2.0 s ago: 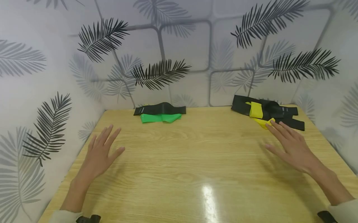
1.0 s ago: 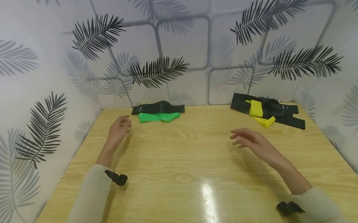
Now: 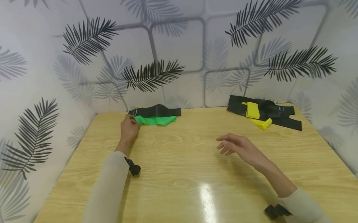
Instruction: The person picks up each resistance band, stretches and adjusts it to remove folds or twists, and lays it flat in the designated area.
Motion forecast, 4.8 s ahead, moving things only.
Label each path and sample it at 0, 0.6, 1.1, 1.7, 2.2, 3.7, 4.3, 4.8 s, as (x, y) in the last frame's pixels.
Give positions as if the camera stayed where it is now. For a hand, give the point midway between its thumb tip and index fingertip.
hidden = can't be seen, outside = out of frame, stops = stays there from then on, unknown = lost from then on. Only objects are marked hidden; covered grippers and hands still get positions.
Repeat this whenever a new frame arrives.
green resistance band: (156, 121) (155, 122) (153, 127) (161, 143) (164, 150) (148, 154) (147, 163) (149, 161)
left hand: (141, 119) (142, 117) (143, 127) (149, 145) (159, 156) (155, 134) (154, 123) (152, 120)
right hand: (217, 138) (210, 142) (193, 154) (169, 166) (160, 160) (152, 185) (152, 192) (155, 192)

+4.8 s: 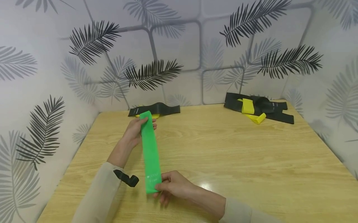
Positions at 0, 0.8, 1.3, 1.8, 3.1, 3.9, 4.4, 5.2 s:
green resistance band: (150, 152) (154, 156) (156, 157) stops
black resistance band: (156, 108) (156, 108) (156, 108) (156, 108) (158, 106) (161, 94) (171, 88) (181, 109)
left hand: (153, 116) (157, 120) (162, 123) (163, 124) (156, 108) (155, 96) (164, 91) (180, 97)
right hand: (156, 181) (159, 188) (160, 191) (162, 195) (162, 197) (169, 160) (188, 124) (186, 116)

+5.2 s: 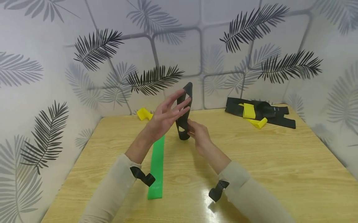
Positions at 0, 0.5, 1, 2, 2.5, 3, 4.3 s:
black resistance band: (183, 113) (188, 126) (192, 120) (187, 130) (183, 140) (182, 149) (174, 161)
left hand: (181, 101) (176, 116) (180, 127) (187, 122) (179, 148) (177, 165) (169, 177)
right hand: (187, 120) (204, 110) (203, 100) (189, 103) (186, 106) (184, 112) (178, 127)

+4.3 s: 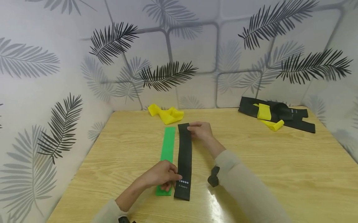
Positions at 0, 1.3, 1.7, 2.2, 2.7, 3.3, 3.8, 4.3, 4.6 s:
yellow resistance band: (166, 115) (166, 115) (166, 115) (166, 115) (171, 116) (185, 113) (194, 119) (197, 120) (195, 123)
left hand: (180, 176) (174, 146) (159, 119) (158, 113) (162, 107) (183, 102) (190, 112) (198, 114) (198, 113)
right hand: (189, 125) (199, 134) (200, 133) (201, 133) (191, 129) (189, 116) (198, 112) (195, 120) (193, 131)

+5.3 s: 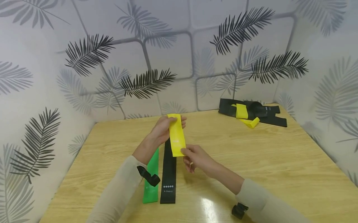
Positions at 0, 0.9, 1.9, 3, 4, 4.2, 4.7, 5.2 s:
yellow resistance band: (177, 134) (181, 146) (183, 158) (185, 160) (184, 164) stops
yellow resistance band: (244, 115) (244, 115) (244, 115) (244, 115) (244, 115) (244, 115) (243, 114) (243, 107)
left hand: (181, 117) (183, 112) (180, 127) (182, 129) (180, 131) (180, 136) (183, 141) (189, 144)
right hand: (180, 149) (187, 179) (190, 184) (194, 188) (222, 138) (238, 124) (247, 116) (243, 97)

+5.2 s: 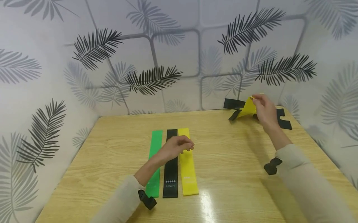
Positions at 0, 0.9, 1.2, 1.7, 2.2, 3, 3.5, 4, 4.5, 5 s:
yellow resistance band: (248, 108) (241, 95) (227, 97) (209, 121) (210, 121) (208, 127) (209, 134) (206, 145) (205, 154) (208, 154)
left hand: (192, 142) (205, 145) (216, 127) (210, 106) (210, 113) (212, 119) (214, 123) (210, 122) (207, 122) (204, 124)
right hand: (249, 98) (245, 76) (229, 80) (211, 112) (215, 123) (208, 138) (207, 148) (207, 166) (207, 188) (213, 189)

